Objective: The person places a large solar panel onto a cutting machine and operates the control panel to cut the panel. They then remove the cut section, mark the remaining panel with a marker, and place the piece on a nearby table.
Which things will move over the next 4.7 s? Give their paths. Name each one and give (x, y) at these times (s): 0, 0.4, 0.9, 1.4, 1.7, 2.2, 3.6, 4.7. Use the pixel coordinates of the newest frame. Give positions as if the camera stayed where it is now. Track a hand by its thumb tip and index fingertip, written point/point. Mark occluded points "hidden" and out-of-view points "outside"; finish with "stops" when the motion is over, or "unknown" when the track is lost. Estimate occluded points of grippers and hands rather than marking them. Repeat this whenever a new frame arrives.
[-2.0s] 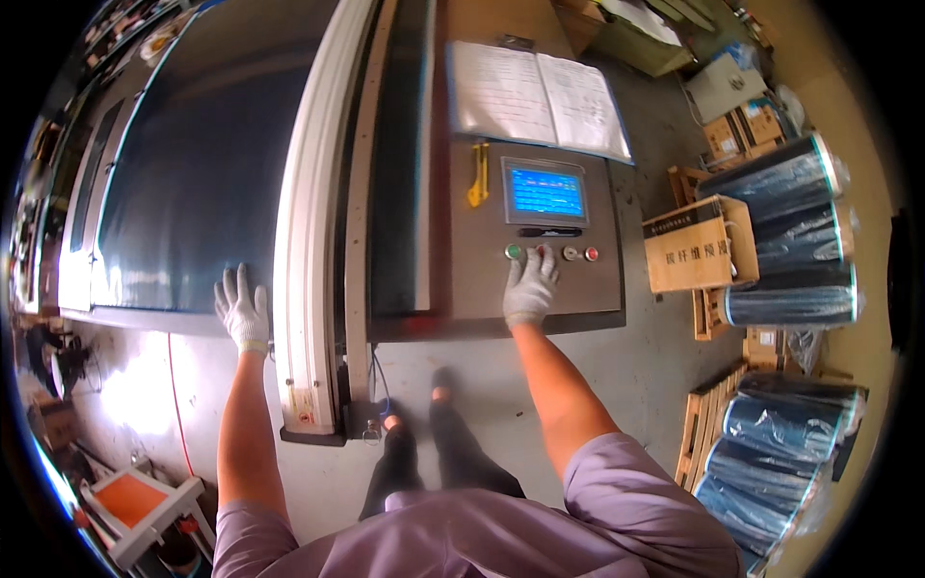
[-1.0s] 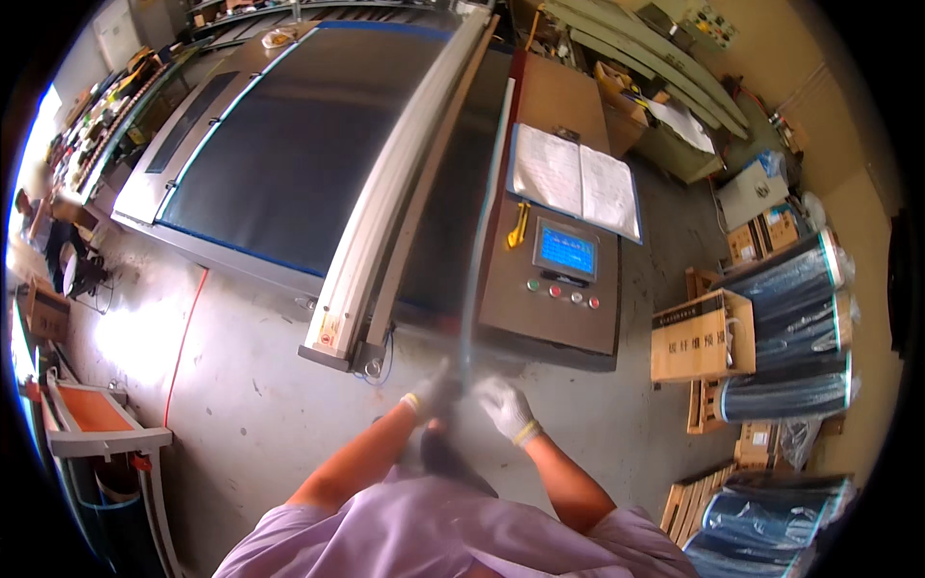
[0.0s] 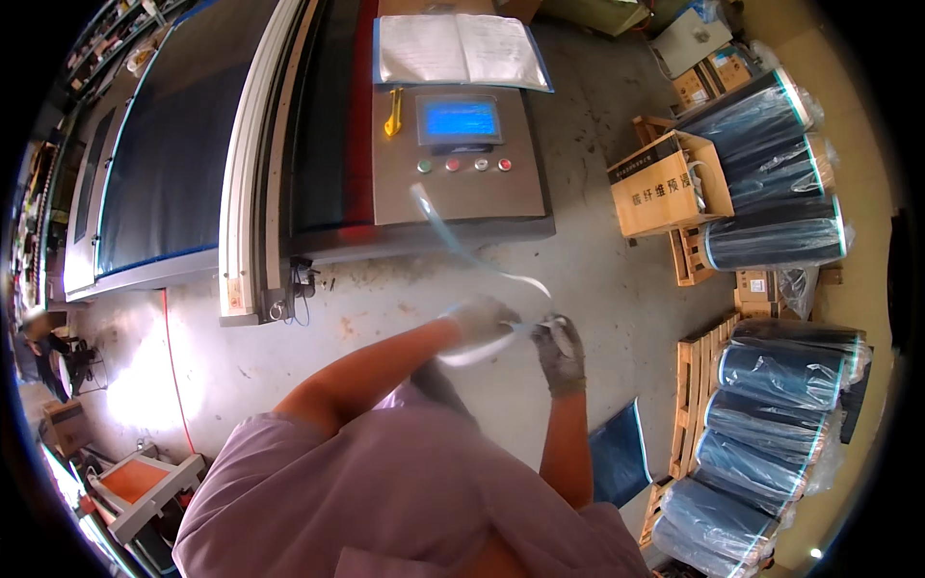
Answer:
long light-blue offcut strip: (509, 321) (610, 390) (687, 337) (761, 186) (755, 157) hidden hidden hidden
left hand: (505, 327)/(509, 316) (493, 238)/(492, 194) (476, 251)/(480, 201) (477, 258)/(453, 204) (518, 280)/(485, 252) (578, 289)/(558, 300) (370, 373)/(375, 382) (255, 257)/(287, 268)
right hand: (555, 325)/(549, 317) (579, 432)/(586, 429) (650, 368)/(649, 370) (768, 205)/(765, 206) (764, 168)/(761, 168) (675, 228)/(675, 230) (507, 225)/(506, 198) (490, 238)/(500, 209)

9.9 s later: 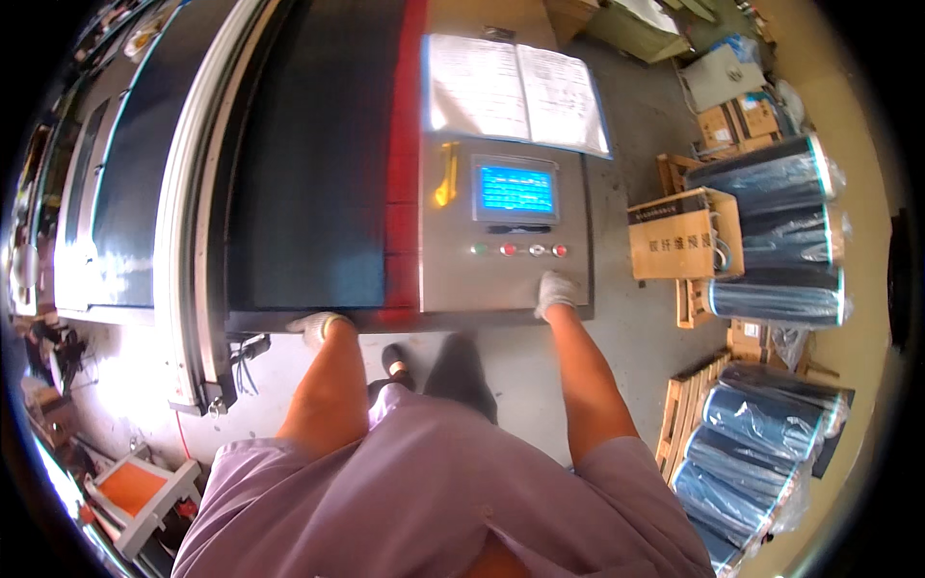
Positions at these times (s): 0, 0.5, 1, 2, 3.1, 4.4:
left hand: (294, 322)/(320, 326) (297, 323)/(325, 329) (303, 323)/(317, 335) (304, 322)/(326, 331) (303, 318)/(323, 328) (300, 324)/(288, 333)

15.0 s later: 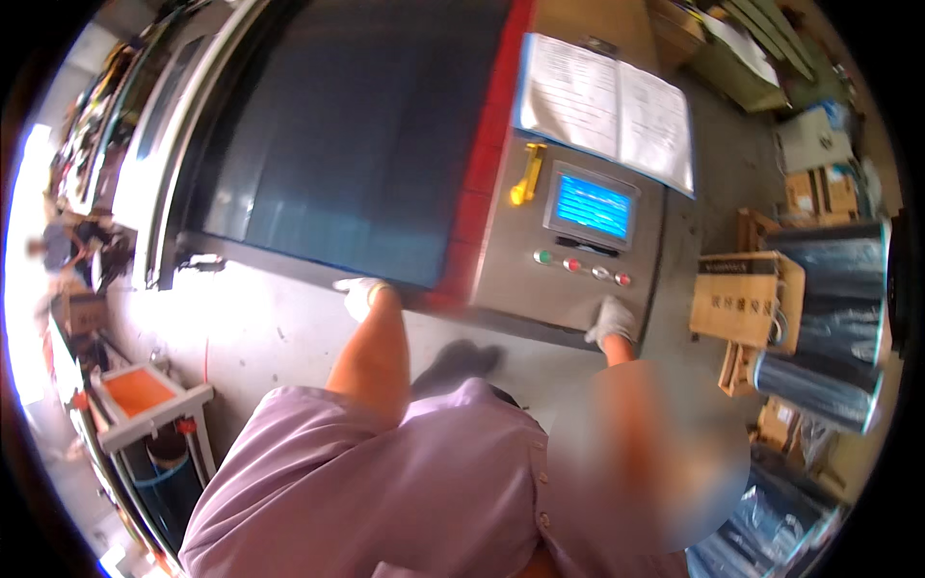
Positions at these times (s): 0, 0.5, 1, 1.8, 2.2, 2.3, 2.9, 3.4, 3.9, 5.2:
black marker pen: (587, 247) (587, 247) (572, 250) (349, 314) (350, 253) (351, 254) (348, 253) (534, 4) (526, 5) (470, 226)
left hand: (341, 286)/(354, 297) (349, 284)/(351, 296) (338, 286)/(363, 300) (334, 331)/(331, 327) (303, 296)/(300, 289) (310, 295)/(307, 286) (318, 294)/(313, 283) (412, 184)/(412, 172) (418, 194)/(422, 176) (434, 260)/(427, 256)
right hand: (591, 341)/(608, 311) (592, 329)/(606, 311) (599, 250)/(600, 242) (337, 315)/(331, 311) (345, 250)/(349, 251) (341, 251)/(346, 249) (340, 251)/(345, 251) (519, 0)/outside outside (457, 217)/(457, 219)

